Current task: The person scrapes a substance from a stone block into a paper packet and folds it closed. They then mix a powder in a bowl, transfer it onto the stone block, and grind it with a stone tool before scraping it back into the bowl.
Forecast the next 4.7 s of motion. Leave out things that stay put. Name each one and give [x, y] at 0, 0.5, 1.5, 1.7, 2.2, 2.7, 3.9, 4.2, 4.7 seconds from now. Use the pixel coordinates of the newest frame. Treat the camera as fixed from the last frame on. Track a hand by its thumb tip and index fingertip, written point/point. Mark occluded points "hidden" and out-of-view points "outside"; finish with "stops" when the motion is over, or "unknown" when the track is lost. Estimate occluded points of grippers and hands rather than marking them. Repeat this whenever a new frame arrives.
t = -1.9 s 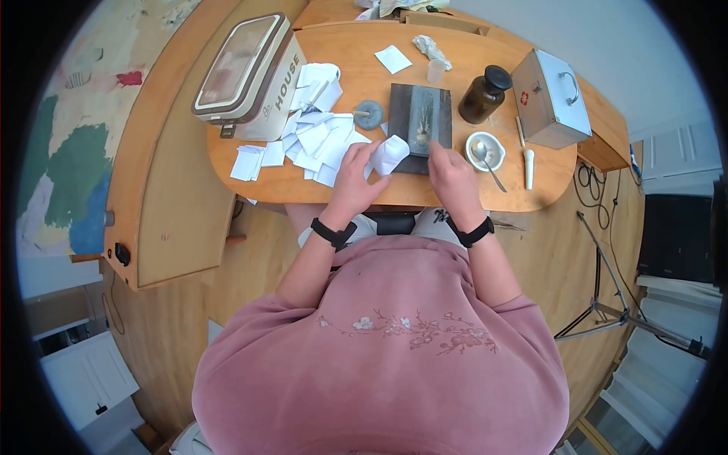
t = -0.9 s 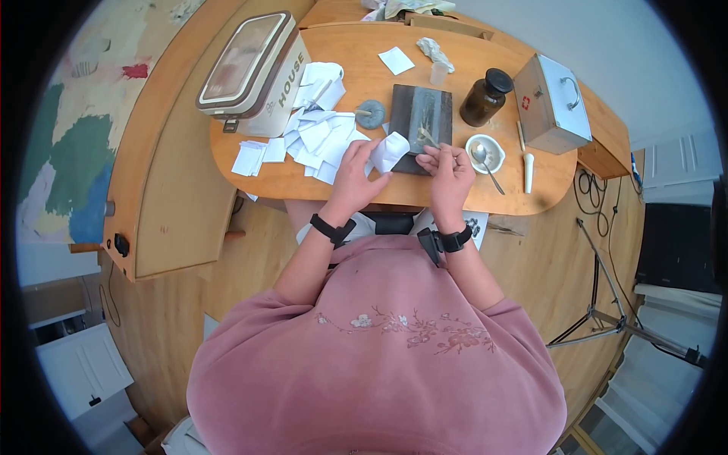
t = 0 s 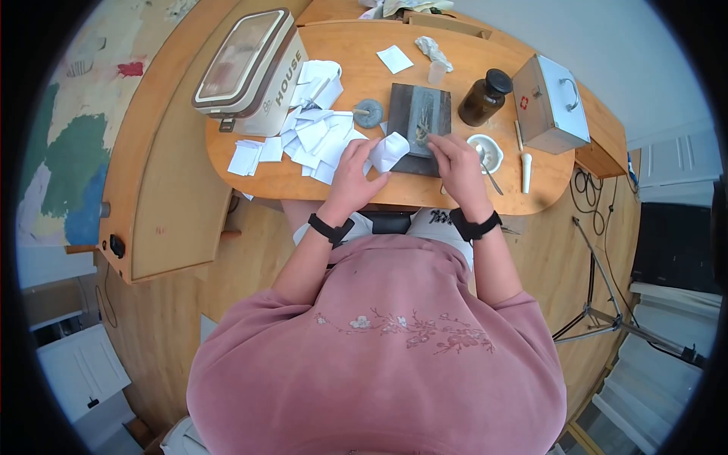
thin metal spatula: [428, 136] [425, 145] [429, 136] [430, 126] [426, 146] [424, 147] [417, 156] [430, 154] [430, 141]
right hand: [435, 147]/[434, 138] [430, 159]/[428, 149] [434, 139]/[434, 135] [437, 133]/[437, 131] [430, 155]/[430, 148] [424, 165]/[425, 154] [445, 155]/[434, 153] [430, 160]/[431, 150] [436, 147]/[433, 140]

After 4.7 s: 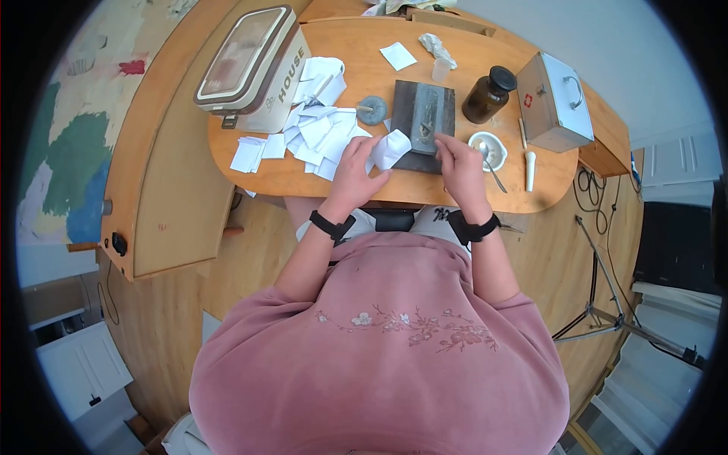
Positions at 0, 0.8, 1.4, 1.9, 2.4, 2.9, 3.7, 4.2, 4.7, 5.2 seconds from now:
white paper packet: [391, 149] [390, 153] [391, 147] [392, 147] [389, 148] [389, 151] [389, 153] [389, 154] [382, 158] [427, 177]
thin metal spatula: [433, 138] [433, 141] [440, 141] [439, 136] [434, 144] [439, 141] [418, 157] [451, 159] [467, 164] [462, 162]
right hand: [439, 144]/[437, 137] [436, 156]/[437, 150] [457, 146]/[445, 144] [442, 148]/[441, 139] [445, 148]/[436, 146] [440, 155]/[441, 146] [429, 167]/[427, 158] [453, 176]/[455, 164] [466, 183]/[475, 165] [434, 178]/[433, 164]

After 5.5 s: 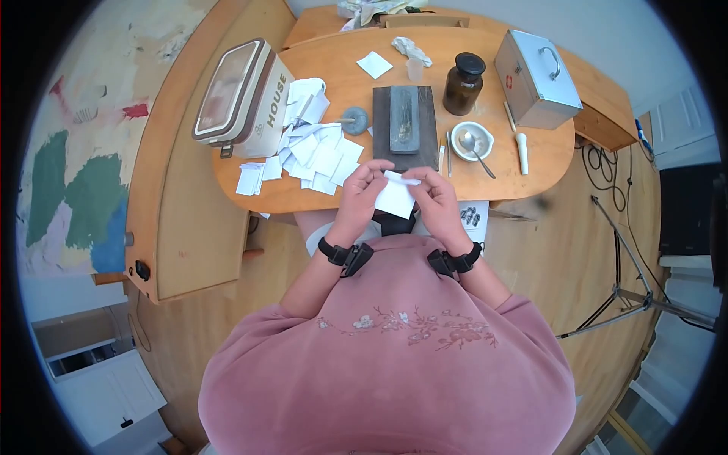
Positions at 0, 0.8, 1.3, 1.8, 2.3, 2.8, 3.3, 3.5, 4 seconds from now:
white paper packet: [396, 196] [388, 218] [376, 214] [333, 152] [340, 155] stops
small wooden-handled brush: [441, 160] [441, 160] [441, 160] [440, 176] [404, 139] [408, 132] [413, 141] [420, 127] [419, 96]
left hand: [385, 178]/[391, 169] [379, 205]/[382, 200] [367, 201]/[372, 196] [331, 161]/[324, 152] [335, 171]/[323, 154] [316, 178]/[305, 163] stops
right hand: [410, 183]/[403, 179] [397, 207]/[388, 200] [423, 201]/[423, 188] [444, 205]/[442, 191] [426, 134]/[427, 134] [424, 117]/[426, 117] [429, 119]/[432, 119] [431, 103]/[434, 105] [430, 90]/[432, 88]

